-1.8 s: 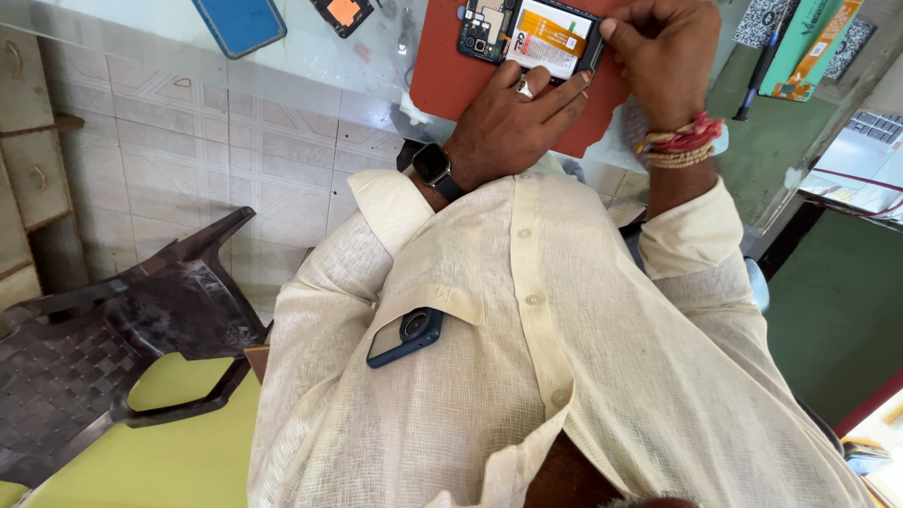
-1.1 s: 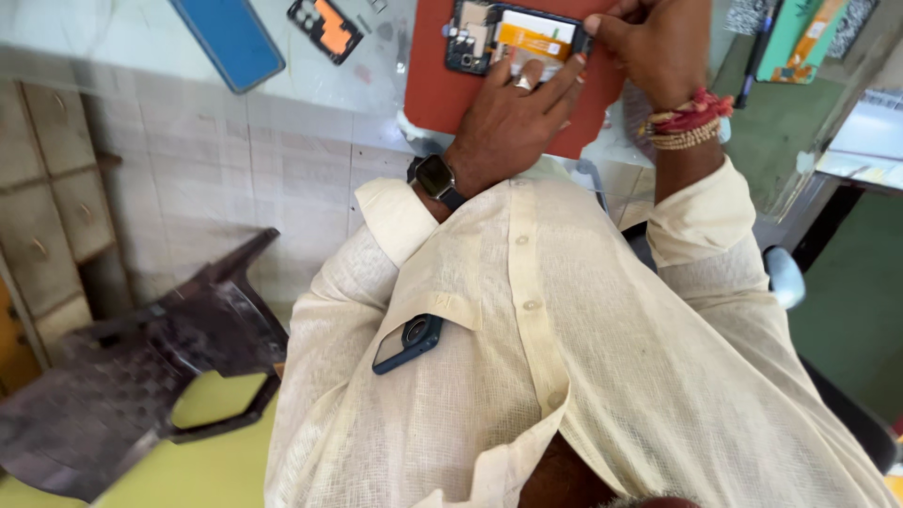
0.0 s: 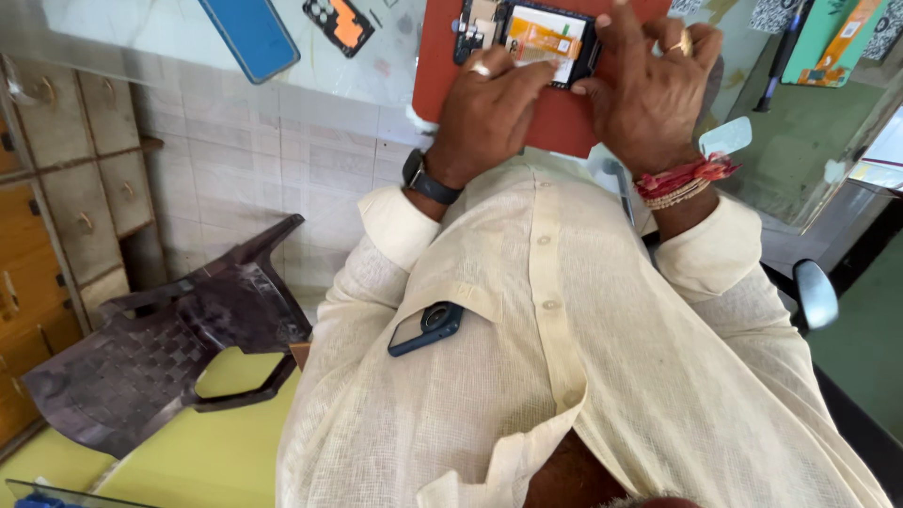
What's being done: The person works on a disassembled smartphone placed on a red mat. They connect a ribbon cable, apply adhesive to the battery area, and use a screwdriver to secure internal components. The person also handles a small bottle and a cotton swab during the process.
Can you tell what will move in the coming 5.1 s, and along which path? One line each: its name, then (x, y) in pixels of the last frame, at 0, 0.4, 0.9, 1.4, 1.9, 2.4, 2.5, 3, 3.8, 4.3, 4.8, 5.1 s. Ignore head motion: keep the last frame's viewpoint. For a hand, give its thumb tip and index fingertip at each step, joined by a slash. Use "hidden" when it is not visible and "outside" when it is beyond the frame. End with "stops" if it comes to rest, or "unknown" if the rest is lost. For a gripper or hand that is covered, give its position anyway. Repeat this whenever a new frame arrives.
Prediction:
black and blue precision screwdriver: (783, 54) (783, 54) (783, 54) (783, 54) (783, 54) (783, 54) (783, 54) (783, 54) outside (754, 45) (664, 72) (542, 16)
left hand: (532, 91)/(554, 61) (578, 108)/(596, 80) (566, 105)/(587, 64) (580, 112)/(590, 66) (575, 133)/(587, 82) (577, 129)/(590, 77) (578, 127)/(589, 78) (576, 124)/(587, 83) (554, 131)/(555, 72) (567, 161)/(584, 87) (578, 170)/(595, 97) (579, 163)/(593, 107)
right hand: (593, 86)/(624, 9) (614, 70)/(643, 3) (669, 60)/(662, 20) (614, 56)/(607, 18) (639, 53)/(620, 13) (622, 60)/(601, 23) (608, 60)/(595, 26) (599, 73)/(587, 23) (740, 54)/(766, 50) (785, 56)/(788, 44) (668, 69)/(707, 23) (555, 29)/outside

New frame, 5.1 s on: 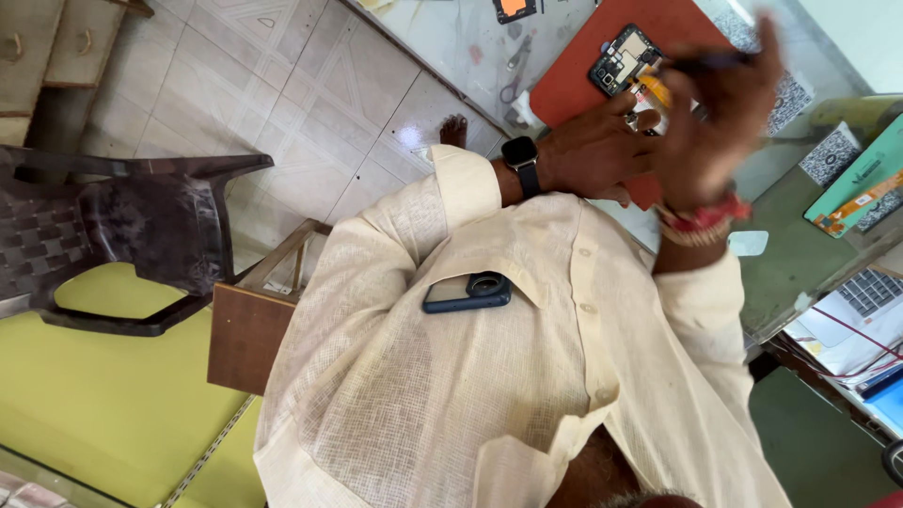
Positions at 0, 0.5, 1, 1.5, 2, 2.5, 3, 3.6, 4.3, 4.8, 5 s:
black and blue precision screwdriver: (701, 62) (607, 29) (607, 30) (758, 63) (810, 139) (795, 126) (789, 127) (779, 131) stops
left hand: (626, 207)/(661, 163) (625, 211)/(642, 175) (627, 212)/(647, 175) (630, 207)/(669, 165) (639, 203)/(680, 145) (645, 201)/(676, 138) (647, 200)/(674, 141) (647, 205)/(663, 143) (655, 214)/(660, 153) stops
right hand: (683, 81)/(755, 39) (597, 41)/outside (593, 42)/outside (721, 70)/(824, 41) (779, 130)/(867, 143) (761, 119)/(851, 122) (755, 120)/(843, 121) (746, 121)/(832, 122) stops

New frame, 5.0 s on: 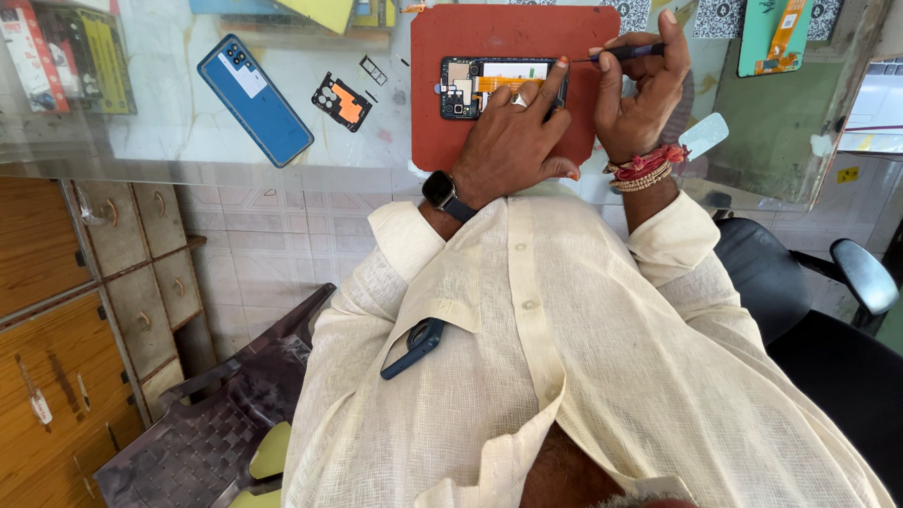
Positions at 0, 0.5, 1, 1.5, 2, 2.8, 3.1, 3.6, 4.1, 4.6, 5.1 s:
black and blue precision screwdriver: (626, 52) (620, 53) (618, 52) (619, 49) (629, 42) (628, 42) (626, 44) (603, 51) (603, 36) (604, 36) (583, 32)
left hand: (583, 179)/(551, 122) (581, 179)/(552, 120) (578, 179)/(553, 119) (576, 179)/(551, 122) (574, 179)/(552, 120) (577, 178)/(552, 117) (576, 177)/(550, 116) (575, 177)/(549, 109) (570, 169)/(561, 99) (574, 163)/(562, 95) (576, 143)/(560, 90)
right hand: (608, 53)/(667, 17) (600, 55)/(654, 20) (601, 52)/(653, 16) (599, 52)/(658, 13) (609, 43)/(675, 7) (607, 44)/(674, 9) (605, 47)/(671, 7) (587, 49)/(631, 14) (599, 30)/outside (598, 27)/outside (586, 24)/outside

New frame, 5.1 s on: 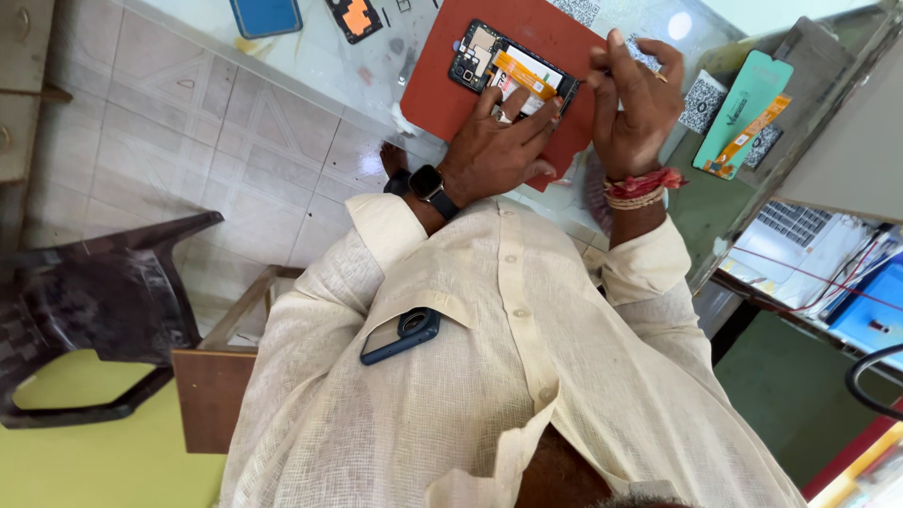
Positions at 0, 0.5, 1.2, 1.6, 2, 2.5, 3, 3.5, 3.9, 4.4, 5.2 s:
black and blue precision screwdriver: (601, 73) (610, 73) (598, 83) (608, 87) (622, 67) (455, 14) (449, 21) (586, 33) (653, 115) (646, 116) (624, 113)
left hand: (549, 172)/(552, 118) (550, 167)/(554, 120) (544, 199)/(561, 125) (543, 201)/(560, 130) (544, 197)/(558, 127) (541, 197)/(548, 154) (553, 195)/(553, 144) (556, 193)/(567, 142) (557, 189)/(571, 124) (553, 189)/(564, 126) (553, 190)/(560, 128)
right hand: (603, 68)/(618, 29) (616, 68)/(628, 27) (618, 70)/(637, 25) (610, 77)/(639, 45) (593, 62)/(653, 34) (439, 28)/outside (434, 32)/outside (560, 43)/(619, 8) (625, 105)/(702, 97) (620, 111)/(693, 102) (601, 111)/(671, 95)

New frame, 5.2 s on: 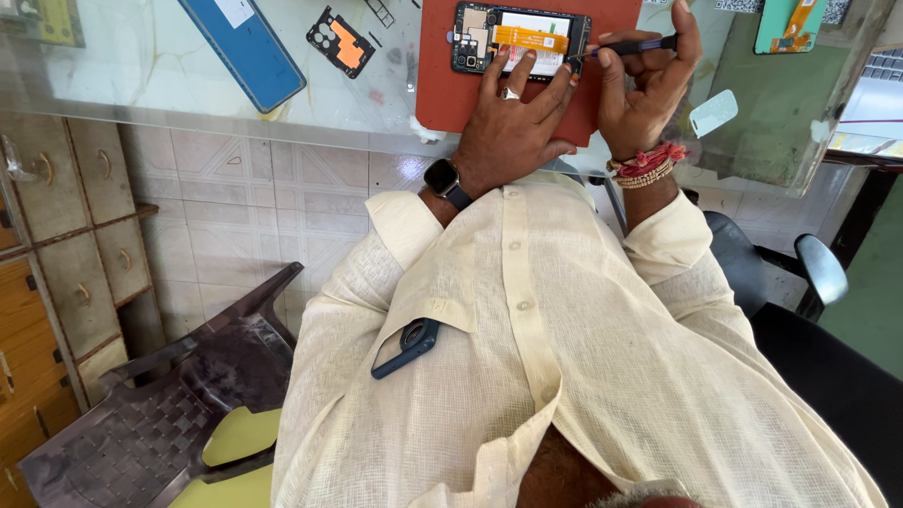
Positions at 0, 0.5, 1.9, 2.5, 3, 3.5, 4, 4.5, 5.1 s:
black and blue precision screwdriver: (632, 47) (630, 46) (631, 50) (632, 51) (633, 50) (611, 59) (614, 62) (604, 56) (597, 47)
right hand: (606, 52)/(681, 10) (603, 52)/(676, 10) (603, 53)/(674, 13) (606, 54)/(678, 16) (607, 54)/(680, 13) (596, 58)/(644, 26) (596, 61)/(651, 32) (594, 56)/(632, 16) (592, 48)/(601, 1)

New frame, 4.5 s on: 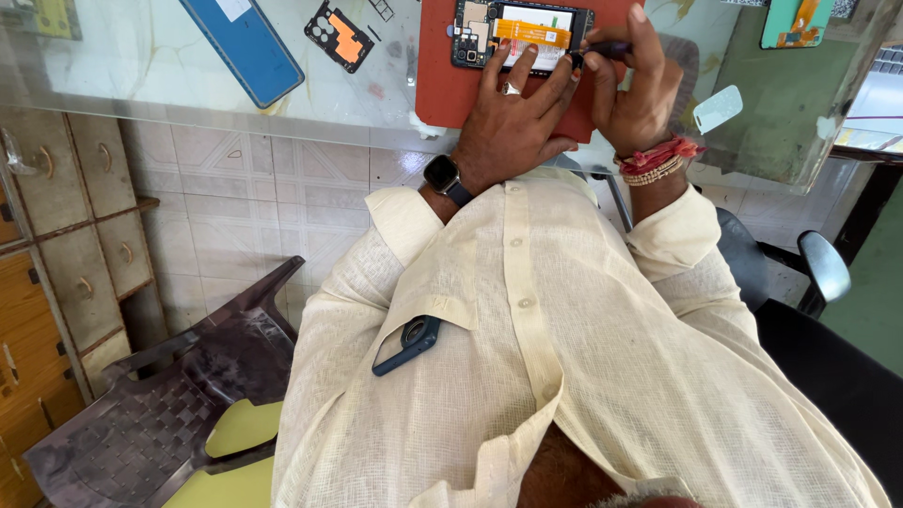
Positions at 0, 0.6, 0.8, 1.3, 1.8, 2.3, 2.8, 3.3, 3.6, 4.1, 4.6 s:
black and blue precision screwdriver: (607, 49) (600, 40) (590, 43) (590, 38) (586, 33) (595, 36) (588, 38) outside outside outside outside
left hand: (577, 148)/(570, 76) (576, 148)/(571, 77) (575, 147)/(570, 78) (571, 148)/(570, 80) (569, 147)/(568, 79) (570, 151)/(564, 82) (524, 135)/(506, 88) (437, 107)/(414, 101) (418, 98)/(406, 106) (422, 93)/(410, 100) (422, 86)/(409, 94)
right hand: (596, 48)/(636, 7) (595, 41)/outside (585, 40)/outside (589, 41)/outside (580, 41)/outside (586, 31)/outside (581, 40)/outside (487, 14)/outside (418, 2)/outside outside outside

